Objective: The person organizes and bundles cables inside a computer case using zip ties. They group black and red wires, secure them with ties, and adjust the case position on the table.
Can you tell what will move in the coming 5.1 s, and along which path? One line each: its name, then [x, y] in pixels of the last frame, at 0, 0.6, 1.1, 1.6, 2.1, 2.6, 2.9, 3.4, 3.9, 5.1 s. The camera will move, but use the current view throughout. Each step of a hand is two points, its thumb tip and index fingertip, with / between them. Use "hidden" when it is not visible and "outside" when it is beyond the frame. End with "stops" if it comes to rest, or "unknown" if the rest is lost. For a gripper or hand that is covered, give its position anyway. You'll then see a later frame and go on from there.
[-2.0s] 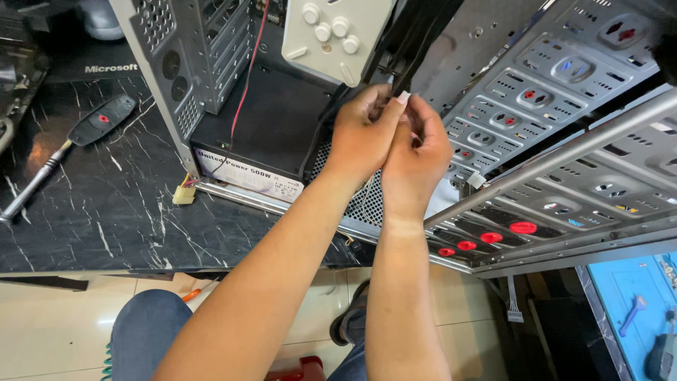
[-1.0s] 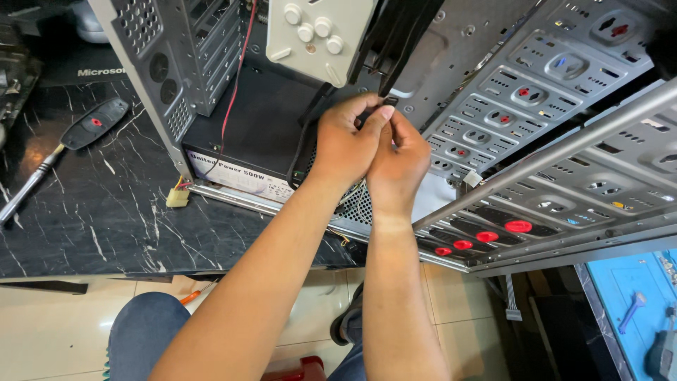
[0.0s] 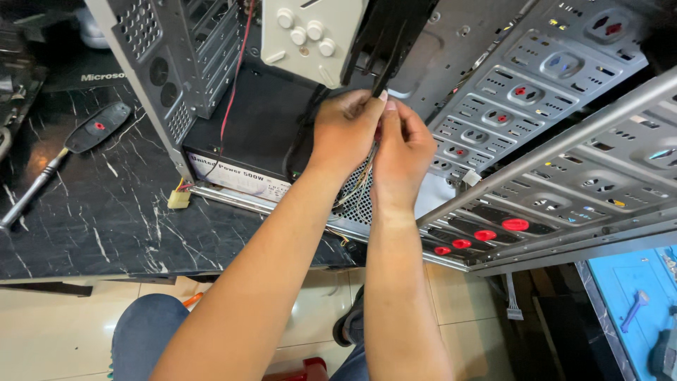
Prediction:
red SATA data cable: [381, 116] [388, 101] [388, 99] [385, 100] [386, 98] [380, 101] [382, 105] [387, 117] [387, 128] [405, 116]
left hand: [385, 102]/[391, 109] [383, 92]/[384, 107] [385, 84]/[383, 99] [392, 88]/[389, 98] [386, 85]/[381, 100] [362, 183]/[366, 159] [165, 150]/[103, 83] [179, 154]/[188, 139] [181, 155]/[183, 144] [169, 156]/[110, 96]
right hand: [390, 109]/[385, 102] [390, 105]/[386, 98] [392, 105]/[384, 102] [389, 109]/[382, 106] [388, 103]/[386, 102] [379, 119]/[386, 124] [384, 124]/[375, 125] [398, 143]/[395, 130] [401, 145]/[392, 146] [537, 343]/[538, 255]

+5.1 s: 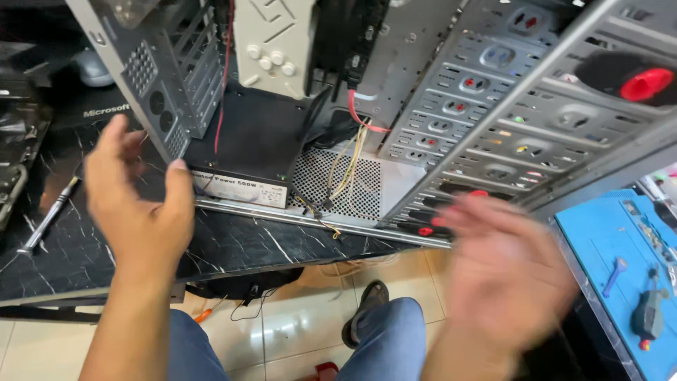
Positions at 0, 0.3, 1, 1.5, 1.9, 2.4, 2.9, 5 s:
silver computer tower case: [386, 90] [386, 90] [391, 86] [394, 89] [382, 64] [382, 82] [378, 112] [228, 46]
left hand: [173, 171]/[121, 125] [182, 184]/[99, 139] [233, 158]/[147, 131] [233, 109]/[154, 75] [278, 132]/[253, 102] [493, 313]/[413, 194] [368, 332]/[319, 183] unknown
right hand: [484, 284]/[487, 218] outside [508, 142]/[501, 132] [480, 178]/[473, 167] [488, 181]/[481, 167] [505, 203]/[508, 186] [462, 258]/[461, 241] outside/[392, 0]

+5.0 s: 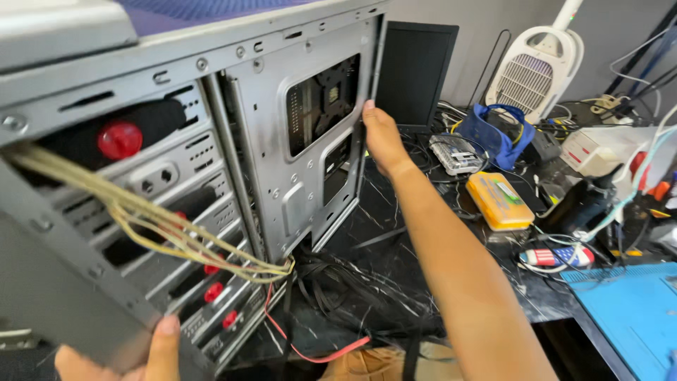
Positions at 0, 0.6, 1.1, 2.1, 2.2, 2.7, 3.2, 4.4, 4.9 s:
silver computer tower case: [233, 169] [283, 163] [280, 168] [295, 167] [290, 166] [293, 160] [293, 169] [294, 181] [294, 181]
bundle of beige and coloured thin wires: [143, 217] [143, 217] [143, 217] [143, 217] [143, 217] [143, 217] [143, 217] [150, 217] [146, 255]
right hand: [368, 102]/[356, 124] [461, 155]/[457, 185] [491, 215]/[476, 216] [438, 318]/[430, 311] [479, 225]/[473, 213] [480, 201]/[454, 190] [483, 219]/[456, 206] [264, 250]/[264, 238] [280, 298]/[288, 283]

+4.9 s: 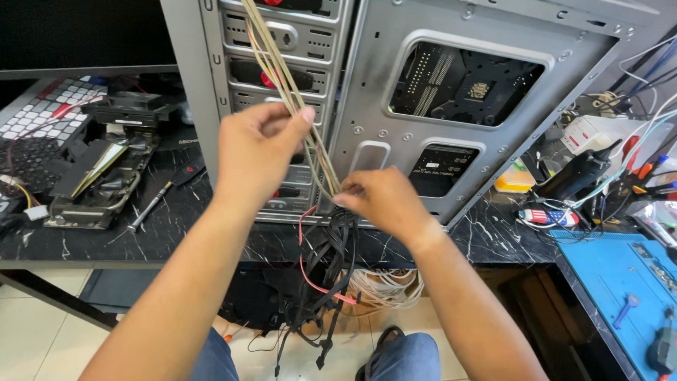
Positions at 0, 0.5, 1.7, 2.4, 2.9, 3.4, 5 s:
bundle of beige and coloured thin wires: [299, 114] [297, 118] [299, 168] stops
flat black SATA power cable: hidden hidden [335, 276] [300, 283] [216, 193] [268, 206] [378, 128]
left hand: [309, 116]/[299, 113] [320, 150]/[310, 140] [343, 248]/[338, 239] [296, 309]/[314, 296] [205, 255]/[223, 194] [282, 203]/[268, 151] [382, 51]/[359, 50]
right hand: [338, 205]/[343, 196] [339, 208]/[348, 207] [359, 254]/[356, 250] [406, 280]/[386, 251] [410, 302]/[408, 246] [336, 339]/[316, 300] [407, 167]/[440, 73]

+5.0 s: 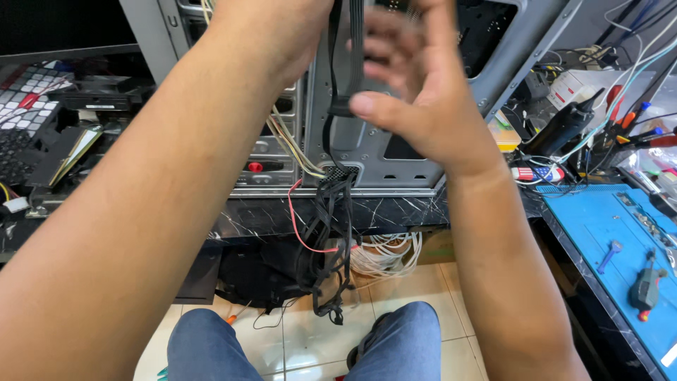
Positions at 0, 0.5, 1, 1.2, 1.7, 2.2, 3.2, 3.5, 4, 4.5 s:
flat black SATA power cable: [341, 74] [341, 70] [347, 79] [358, 64] [340, 85] [399, 102] [409, 145] [440, 79] [394, 84] [397, 130]
right hand: [367, 107]/[395, 6] [331, 90]/[328, 55] [347, 91]/[344, 76] [361, 73]/[361, 62] [335, 100]/[338, 75] [417, 144]/[425, 124] [410, 132]/[405, 124] [419, 69]/[413, 60] [373, 78]/[363, 65] [368, 69]/[360, 59]

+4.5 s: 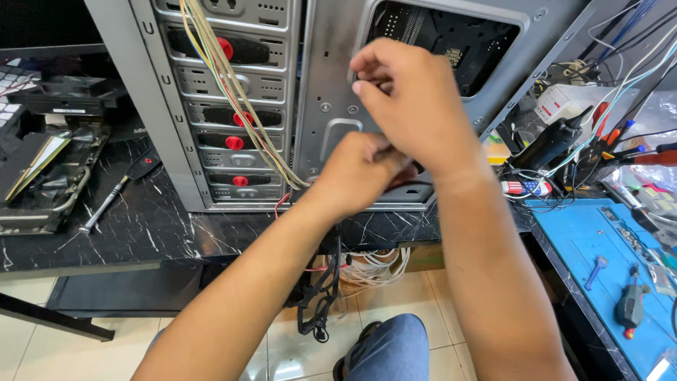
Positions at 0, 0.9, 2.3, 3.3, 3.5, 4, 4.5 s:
flat black SATA power cable: [397, 153] [364, 105] [383, 112] [365, 111] [364, 88] [368, 113] [355, 111]
left hand: [409, 162]/[406, 177] [324, 87]/[339, 97] [366, 75]/[377, 84] [376, 123]/[371, 86] [369, 117]/[362, 87] [352, 79]/[365, 59] [354, 126]/[355, 114]
right hand: [368, 89]/[360, 78] [380, 85]/[382, 71] [406, 125]/[411, 72] [373, 58]/[369, 43] [397, 88]/[391, 70] [375, 106]/[379, 79] [359, 88]/[362, 76]

